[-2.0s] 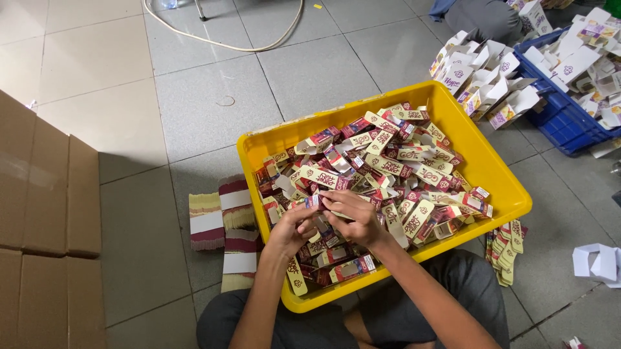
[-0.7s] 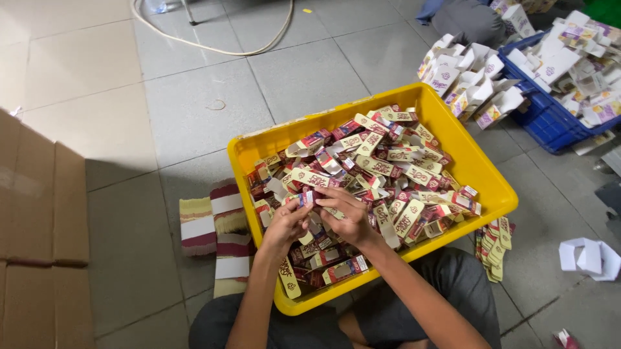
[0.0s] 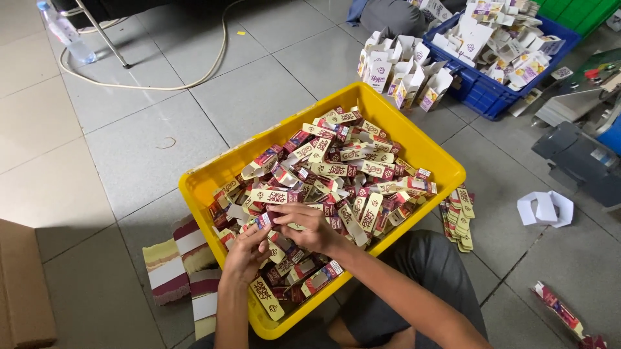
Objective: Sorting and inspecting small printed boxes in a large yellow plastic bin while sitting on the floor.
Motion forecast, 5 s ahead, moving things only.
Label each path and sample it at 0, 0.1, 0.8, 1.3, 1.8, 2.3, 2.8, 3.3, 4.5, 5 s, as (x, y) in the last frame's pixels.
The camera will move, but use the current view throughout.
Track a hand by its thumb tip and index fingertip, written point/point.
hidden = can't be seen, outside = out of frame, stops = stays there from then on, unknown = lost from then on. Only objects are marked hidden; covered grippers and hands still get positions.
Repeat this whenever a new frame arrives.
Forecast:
small maroon and cream printed box: (259, 224) (259, 224) (260, 224) (261, 222) (262, 225) (262, 223) (266, 218) (265, 222) (263, 226) (272, 201)
left hand: (266, 225)/(266, 230) (266, 226)/(265, 232) (269, 226)/(272, 226) (267, 225)/(271, 228) (270, 226)/(271, 230) (269, 225)/(275, 228) (267, 225)/(274, 230) (267, 227)/(274, 227) (263, 232)/(268, 235) (260, 228)/(253, 212)
right hand: (275, 225)/(273, 223) (276, 224)/(273, 223) (277, 222)/(271, 221) (277, 222)/(273, 218) (277, 222)/(272, 220) (278, 226)/(277, 220) (280, 222)/(280, 220) (277, 224)/(279, 221) (281, 225)/(277, 226) (289, 202)/(293, 193)

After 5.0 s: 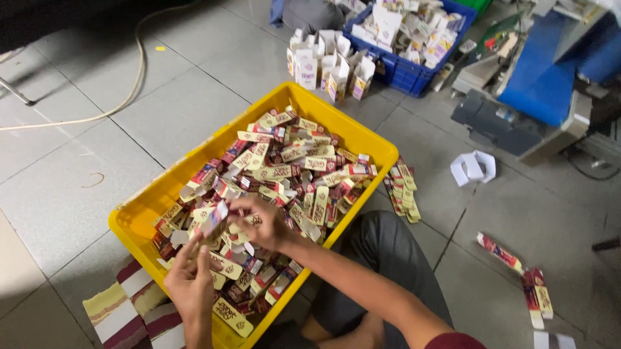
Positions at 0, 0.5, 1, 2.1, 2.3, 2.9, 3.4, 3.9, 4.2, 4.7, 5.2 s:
small maroon and cream printed box: (213, 220) (198, 225) stops
small maroon and cream printed box: (500, 252) (500, 252) (498, 262) (288, 266) (278, 268) (209, 247) (194, 239) (182, 235) (196, 238) (197, 247) (195, 254)
left hand: (206, 250)/(195, 236) (194, 253)/(197, 242) (201, 260)/(176, 230) (274, 245)/(279, 243) (265, 246)/(272, 244) (232, 244)/(214, 231) (218, 242)/(196, 237) (213, 238)/(205, 240) (208, 242)/(215, 243) (200, 245)/(205, 225) (211, 242)/(213, 225)
right hand: (229, 217)/(231, 207) (384, 198)/(382, 193) (490, 274)/(493, 253) (293, 281)/(294, 269) (292, 273)/(284, 259) (225, 251)/(228, 236) (218, 249)/(212, 240) (213, 249)/(218, 215) (213, 245)/(222, 216) (219, 249)/(214, 226) (222, 249)/(207, 227)

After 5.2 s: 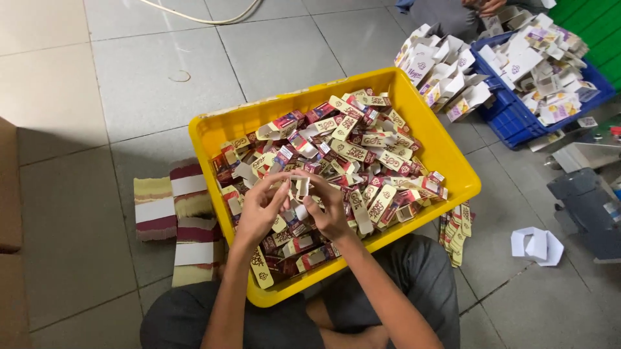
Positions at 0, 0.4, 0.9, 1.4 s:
left hand: (287, 184)/(294, 170) (294, 191)/(298, 174) (290, 190)/(295, 171) (310, 203)/(304, 173)
right hand: (298, 196)/(290, 169) (306, 194)/(301, 166) (315, 194)/(295, 174) (309, 191)/(303, 177)

